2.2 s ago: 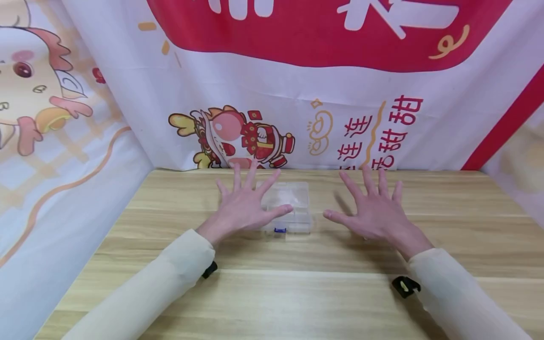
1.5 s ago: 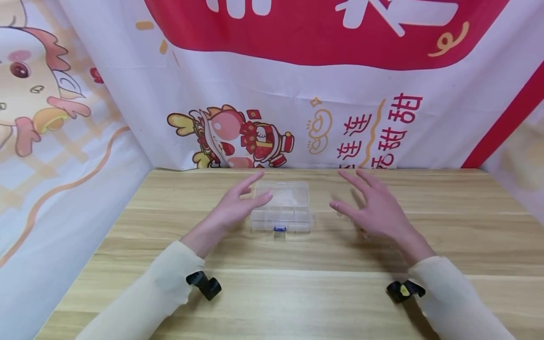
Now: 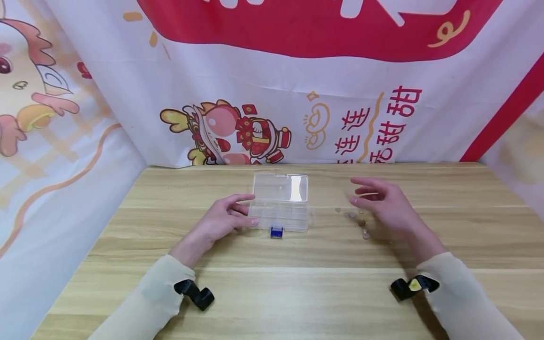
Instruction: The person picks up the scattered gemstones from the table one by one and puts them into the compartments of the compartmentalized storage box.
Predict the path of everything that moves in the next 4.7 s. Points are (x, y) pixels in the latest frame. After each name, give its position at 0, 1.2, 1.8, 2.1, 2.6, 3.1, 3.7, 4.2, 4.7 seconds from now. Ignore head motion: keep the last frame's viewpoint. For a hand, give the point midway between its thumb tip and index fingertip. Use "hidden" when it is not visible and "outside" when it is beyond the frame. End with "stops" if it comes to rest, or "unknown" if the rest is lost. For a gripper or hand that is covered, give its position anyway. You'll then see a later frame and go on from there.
small yellow gemstone: (361, 213) (361, 213) (362, 213) (362, 212) (357, 202) (351, 199) (345, 200) (339, 201) (334, 201)
right hand: (346, 188) (356, 210) (357, 211) (356, 207) (352, 201) (347, 200) (342, 201) (337, 203) (332, 203)

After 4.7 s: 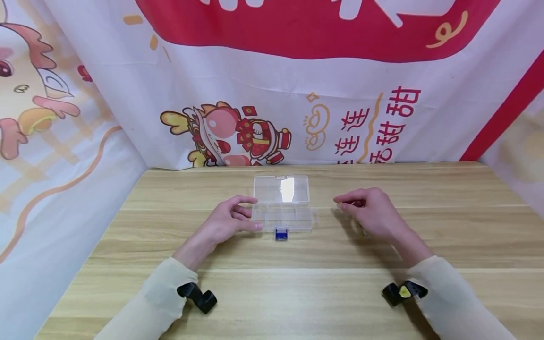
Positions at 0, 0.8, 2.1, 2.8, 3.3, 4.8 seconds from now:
small yellow gemstone: (335, 201) (315, 200) (306, 209) (305, 209) hidden hidden
right hand: (333, 203) (314, 202) (303, 209) (303, 210) (302, 210) (318, 198)

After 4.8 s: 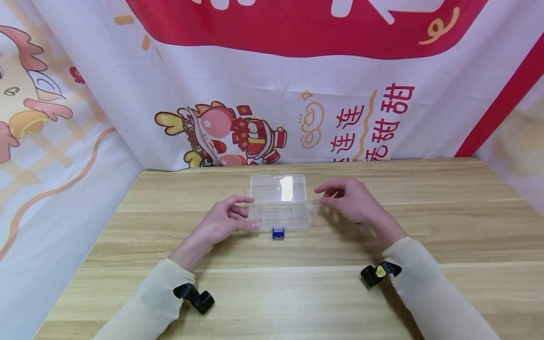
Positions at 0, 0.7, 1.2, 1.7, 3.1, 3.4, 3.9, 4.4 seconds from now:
small grayish gemstone: hidden (335, 208) (335, 208) (335, 208) (334, 208) (333, 208) (331, 207) (325, 203)
right hand: (314, 196) (329, 194) (335, 199) (336, 199) (329, 208) (330, 208) (327, 206) (322, 202)

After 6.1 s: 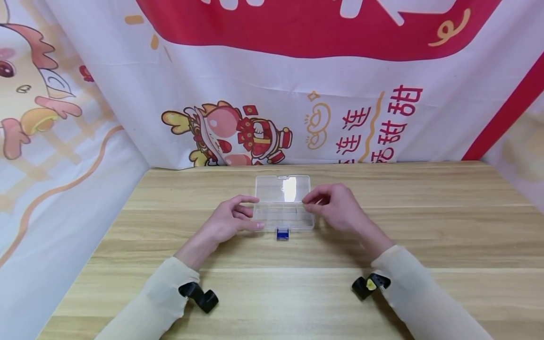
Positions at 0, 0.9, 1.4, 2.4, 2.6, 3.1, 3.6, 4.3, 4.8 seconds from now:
small grayish gemstone: (304, 204) (297, 208) (295, 209) (294, 211) (295, 211) hidden hidden hidden hidden
right hand: (301, 205) (293, 209) (292, 211) (291, 212) (291, 212) (293, 209) (301, 206) (321, 199) (333, 204)

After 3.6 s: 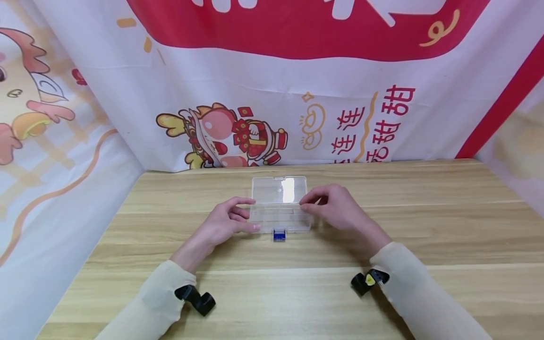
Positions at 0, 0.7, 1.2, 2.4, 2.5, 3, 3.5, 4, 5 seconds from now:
small pale gemstone: hidden hidden hidden (345, 215) (345, 215) (345, 215) (345, 218) (341, 212) (322, 193)
right hand: (297, 206) (317, 200) (329, 204) (343, 210) (343, 211) (340, 216) (340, 217) (337, 212) (318, 192)

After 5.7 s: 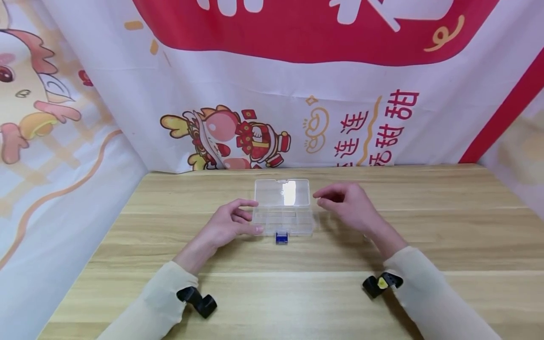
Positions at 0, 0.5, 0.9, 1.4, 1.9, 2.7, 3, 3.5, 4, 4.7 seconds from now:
small pale gemstone: (316, 199) (305, 204) (297, 209) (290, 210) (284, 209) (280, 210) (278, 211) (278, 212) hidden hidden
right hand: (312, 198) (302, 205) (293, 210) (286, 210) (280, 210) (276, 211) (275, 212) (274, 213) (274, 213) (289, 203)

